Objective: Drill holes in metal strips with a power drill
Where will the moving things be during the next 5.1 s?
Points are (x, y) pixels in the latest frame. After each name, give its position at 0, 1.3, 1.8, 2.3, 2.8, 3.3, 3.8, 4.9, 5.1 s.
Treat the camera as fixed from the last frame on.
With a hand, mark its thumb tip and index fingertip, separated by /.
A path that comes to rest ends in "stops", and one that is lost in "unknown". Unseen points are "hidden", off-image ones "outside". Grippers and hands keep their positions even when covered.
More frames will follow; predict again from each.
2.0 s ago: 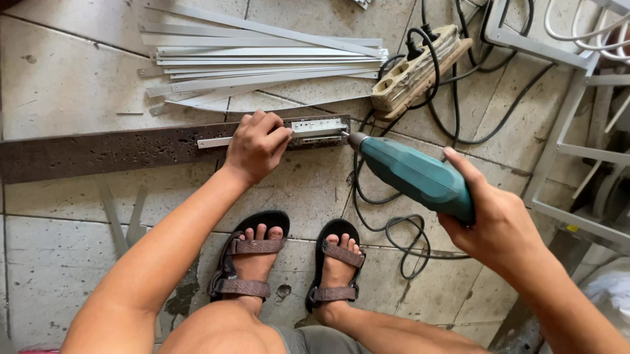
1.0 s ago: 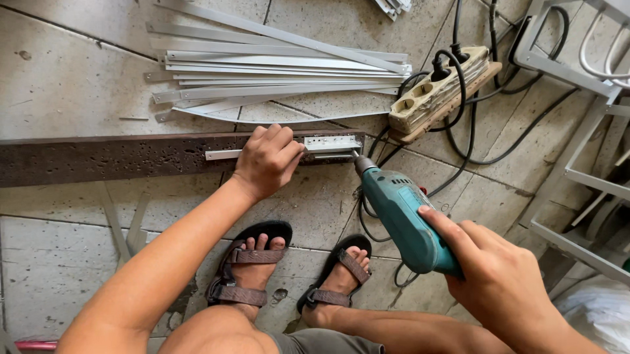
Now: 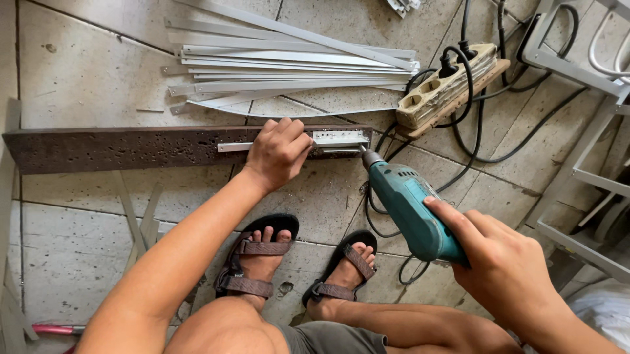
teal power drill: (413, 211) (407, 210) (416, 202) (411, 205) (430, 236) (443, 257) (408, 239) (416, 247) (416, 247)
thin stack of metal strips: (293, 144) (291, 143) (293, 144) (293, 146) (294, 146) (295, 152) (314, 219) (451, 116) outside
left hand: (309, 142)/(305, 145) (308, 141)/(302, 146) (310, 141)/(303, 145) (310, 143)/(304, 145) (310, 144)/(303, 145) (301, 140)/(301, 150) (324, 216)/(327, 218) (266, 213)/(245, 174) (150, 227)/(105, 205)
right hand: (467, 252)/(434, 203) (465, 249)/(426, 200) (457, 243)/(432, 192) (449, 250)/(424, 199) (469, 281)/(456, 232) (445, 285)/(446, 271) (396, 266)/(400, 256) (460, 105)/(446, 127) outside

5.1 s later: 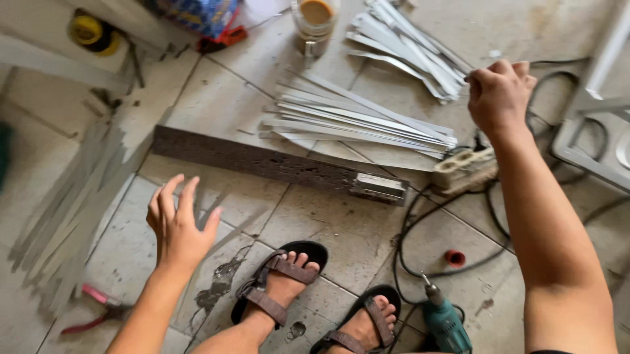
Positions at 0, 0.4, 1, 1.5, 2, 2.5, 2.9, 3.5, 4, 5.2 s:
thin stack of metal strips: (451, 59) (426, 50) hidden hidden hidden hidden hidden hidden hidden hidden
thin stack of metal strips: hidden (196, 231) (206, 232) (189, 243) (189, 272) (204, 248) (196, 239) (196, 238) (385, 256) (350, 257)
left hand: (217, 211)/(197, 182) (175, 259)/(167, 240) (199, 253)/(191, 249) (189, 263)/(167, 239) (191, 285)/(192, 284) (206, 256)/(212, 253) (201, 248)/(208, 243) (197, 246)/(206, 242) (367, 254)/(372, 255) (349, 243)/(352, 222)
right hand: (474, 76)/(467, 80) (438, 74)/(445, 61) (506, 164)/(502, 159) (509, 171)/(505, 166) (510, 173)/(503, 167) (504, 182)/(502, 178) (502, 182)/(500, 180) (498, 184)/(496, 182) (404, 264)/(445, 218) (369, 275)/(367, 263)

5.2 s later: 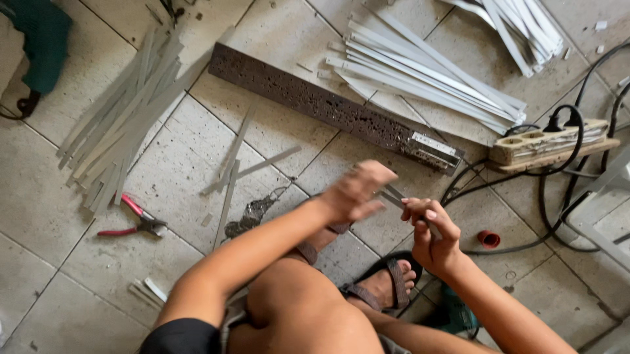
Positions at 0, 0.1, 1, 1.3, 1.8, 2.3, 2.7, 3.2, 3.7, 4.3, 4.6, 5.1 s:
thin stack of metal strips: (406, 205) (413, 208) (392, 198) (396, 201) (398, 201) (407, 195) (440, 210) (473, 235) (438, 229) (437, 228) (413, 233) (414, 225)
few loose grey metal strips: (234, 169) (234, 169) (231, 166) (208, 199) (230, 125) (224, 177) (216, 180) (205, 130) (233, 158) (253, 150) (248, 163) (248, 163)
left hand: (390, 201)/(399, 179) (307, 175)/(296, 150) (219, 199)/(216, 198) (178, 242)/(179, 249) (238, 172)/(208, 152) (208, 212)/(203, 214) (298, 225)/(298, 219) (328, 212)/(322, 207) (392, 258)/(389, 264) (240, 187)/(233, 159) (417, 252)/(448, 208) (437, 232)/(454, 240)
right hand: (422, 226)/(426, 212) (428, 229)/(431, 221) (396, 213)/(395, 215) (398, 207)/(398, 207) (403, 202)/(408, 200) (405, 196)/(407, 192) (432, 209)/(427, 207) (473, 229)/(449, 239) (443, 224)/(431, 238) (431, 217)/(432, 233) (390, 221)/(404, 236) (368, 226)/(376, 212)

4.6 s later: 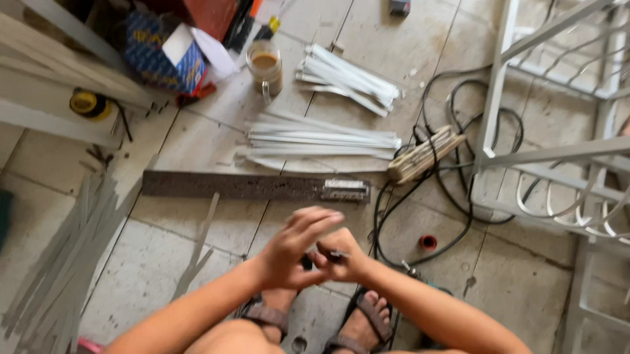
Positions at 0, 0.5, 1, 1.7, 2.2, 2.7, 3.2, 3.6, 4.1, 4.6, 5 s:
thin stack of metal strips: (330, 253) (341, 249) (340, 256) (343, 250) (344, 246) (342, 243) (326, 237) (336, 239) (292, 242) (295, 271) (274, 250)
left hand: (334, 266)/(339, 221) (346, 244)/(359, 245) (347, 265)/(364, 261) (353, 262)/(362, 259) (367, 261)/(375, 266) (367, 255)/(372, 263) (356, 245)/(349, 262) (347, 229)/(338, 258) (337, 232)/(340, 224) (328, 255)/(333, 260) (330, 241)/(323, 244)
right hand: (312, 251)/(331, 260) (314, 267)/(318, 252) (361, 260)/(363, 256) (360, 266)/(362, 273) (339, 240)/(344, 255) (323, 240)/(347, 253) (325, 252)/(318, 238) (334, 237)/(331, 229) (343, 224)/(342, 218) (335, 245)/(337, 244) (338, 237)/(337, 231)

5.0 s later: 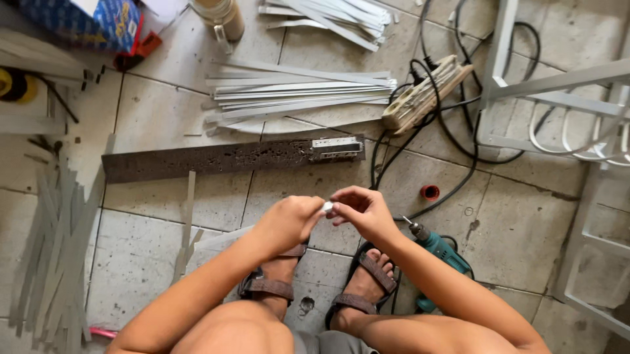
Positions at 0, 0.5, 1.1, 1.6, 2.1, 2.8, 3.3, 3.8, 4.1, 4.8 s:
teal power drill: (441, 254) (441, 254) (441, 254) (441, 254) (441, 254) (442, 249) (437, 174) (365, 133) (365, 128) (312, 76)
thin stack of metal strips: (264, 228) (297, 195) (308, 175) (299, 153) stops
left hand: (323, 212)/(316, 215) (264, 201)/(261, 196) (292, 176)/(291, 174) (284, 155)/(284, 154) (285, 153)/(285, 153) (282, 153)/(286, 149) (275, 153)/(287, 147) (272, 157)/(286, 148) (272, 154)/(287, 148) (310, 152)/(310, 147)
right hand: (332, 205)/(330, 198) (375, 185)/(376, 179) (370, 171)/(371, 163) (404, 187)/(401, 179) (478, 227)/(478, 221) (446, 283)/(448, 284) (485, 246)/(519, 203) (450, 215)/(458, 167) (448, 210)/(458, 164) (430, 188)/(410, 135)

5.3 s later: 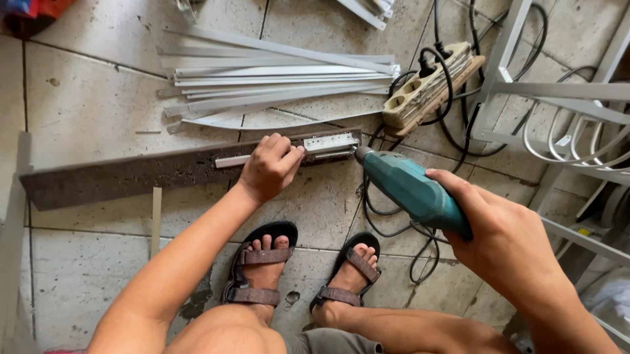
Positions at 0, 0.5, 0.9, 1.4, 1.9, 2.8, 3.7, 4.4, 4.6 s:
teal power drill: (413, 192) (409, 191) (401, 191) (397, 190) (392, 192) (390, 193) (389, 225) (467, 257) (428, 248)
left hand: (301, 150)/(296, 153) (297, 148)/(296, 152) (297, 147)/(295, 153) (296, 147)/(294, 154) (294, 147)/(294, 154) (293, 147)/(293, 154) (295, 149)/(289, 163) (300, 148)/(294, 153) (292, 150)/(293, 160)
right hand: (456, 232)/(435, 176) (462, 239)/(441, 182) (461, 236)/(436, 186) (463, 232)/(434, 186) (464, 235)/(428, 191) (462, 238)/(426, 191) (443, 237)/(420, 185) (467, 269)/(487, 237) (430, 260)/(422, 251)

